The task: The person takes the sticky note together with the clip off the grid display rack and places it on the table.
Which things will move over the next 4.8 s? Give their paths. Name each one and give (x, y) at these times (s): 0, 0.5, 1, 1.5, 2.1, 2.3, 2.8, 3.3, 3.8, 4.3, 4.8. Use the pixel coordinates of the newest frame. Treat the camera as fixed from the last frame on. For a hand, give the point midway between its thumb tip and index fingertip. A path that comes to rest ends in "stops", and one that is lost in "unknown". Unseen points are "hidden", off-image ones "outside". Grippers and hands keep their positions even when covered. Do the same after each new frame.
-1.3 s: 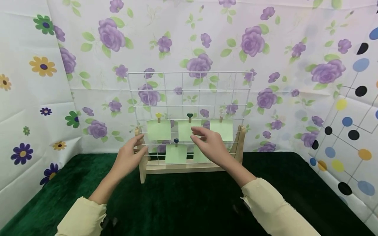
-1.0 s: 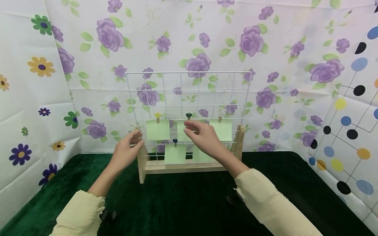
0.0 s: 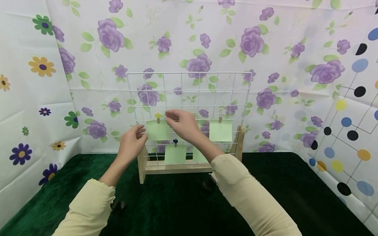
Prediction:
light green sticky note: (158, 130) (158, 130) (158, 131) (158, 130) (158, 130) (158, 131) (159, 132) (157, 137) (159, 151) (156, 164) (146, 174)
yellow heart wooden clip: (158, 118) (158, 118) (158, 118) (158, 118) (158, 118) (158, 118) (157, 115) (163, 121) (175, 139) (190, 153) (207, 160)
left hand: (144, 129) (146, 126) (145, 125) (146, 124) (147, 124) (147, 125) (146, 126) (144, 131) (147, 144) (145, 155) (137, 164)
right hand: (164, 116) (158, 113) (156, 112) (154, 114) (154, 116) (154, 117) (154, 114) (160, 119) (172, 137) (185, 149) (203, 157)

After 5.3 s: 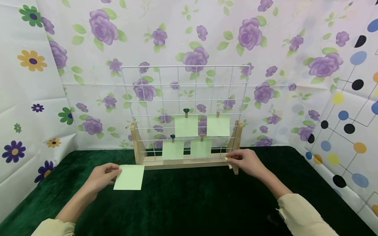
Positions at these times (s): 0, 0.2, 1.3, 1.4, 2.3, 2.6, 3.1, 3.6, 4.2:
light green sticky note: (129, 178) (123, 181) (120, 192) (120, 192) (117, 197) stops
yellow heart wooden clip: (229, 163) (237, 167) (245, 175) stops
left hand: (120, 167) (115, 170) (112, 180) (112, 181) (111, 176) (119, 169) (133, 159) (148, 147) (162, 131)
right hand: (223, 157) (232, 162) (239, 170) (238, 170) (242, 161) (243, 153) (240, 141) (220, 132) (203, 121)

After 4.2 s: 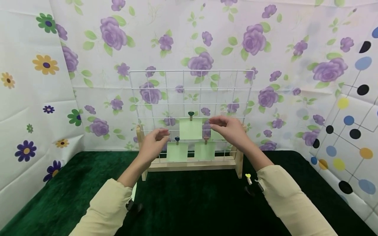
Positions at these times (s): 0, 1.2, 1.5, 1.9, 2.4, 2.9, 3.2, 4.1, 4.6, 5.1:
light green sticky note: (191, 128) (191, 128) (191, 129) (191, 129) (191, 129) (191, 129) (191, 130) (179, 148) (173, 163) (166, 175)
green heart wooden clip: (191, 115) (191, 115) (191, 115) (190, 115) (190, 116) (190, 116) (191, 111) (209, 127) (217, 142) (229, 159)
left hand: (167, 133) (180, 130) (180, 129) (180, 130) (180, 130) (179, 129) (178, 130) (167, 147) (161, 161) (154, 173)
right hand: (207, 123) (190, 113) (187, 112) (185, 113) (186, 114) (186, 115) (187, 111) (204, 124) (213, 138) (224, 155)

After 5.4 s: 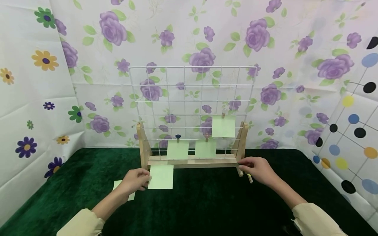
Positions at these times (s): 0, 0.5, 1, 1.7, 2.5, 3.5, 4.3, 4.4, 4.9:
light green sticky note: (161, 177) (154, 182) (149, 185) (151, 187) (155, 188) stops
green heart wooden clip: (239, 168) (257, 174) stops
left hand: (150, 174) (141, 180) (138, 182) (137, 185) (137, 181) (171, 154) (192, 134) (193, 133) (204, 129)
right hand: (235, 163) (250, 169) (251, 171) (250, 173) (251, 165) (242, 137) (235, 119) (234, 117) (225, 111)

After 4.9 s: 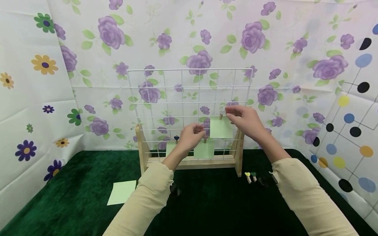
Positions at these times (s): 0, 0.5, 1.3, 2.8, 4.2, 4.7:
light green sticky note: (221, 128) (221, 128) (222, 128) (220, 130) (192, 163) (182, 173)
white heart wooden clip: (221, 115) (221, 115) (221, 115) (219, 111) (238, 138) (246, 155)
left hand: (202, 130) (207, 128) (209, 126) (207, 129) (181, 160) (171, 170)
right hand: (223, 112) (219, 111) (216, 111) (215, 110) (233, 135) (241, 151)

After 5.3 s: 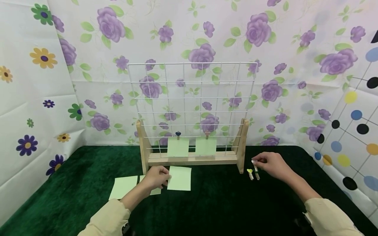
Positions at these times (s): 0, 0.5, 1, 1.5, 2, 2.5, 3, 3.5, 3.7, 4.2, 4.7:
white heart wooden clip: (255, 165) (260, 169) (263, 174) stops
left hand: (169, 175) (165, 179) (162, 180) (160, 179) (160, 173) (160, 161) (162, 153) (164, 150) (166, 149) (168, 144) (168, 143)
right hand: (248, 160) (253, 164) (257, 169) (257, 169) (257, 162) (242, 158) (226, 155) (207, 143) (201, 140) (185, 135) (178, 133)

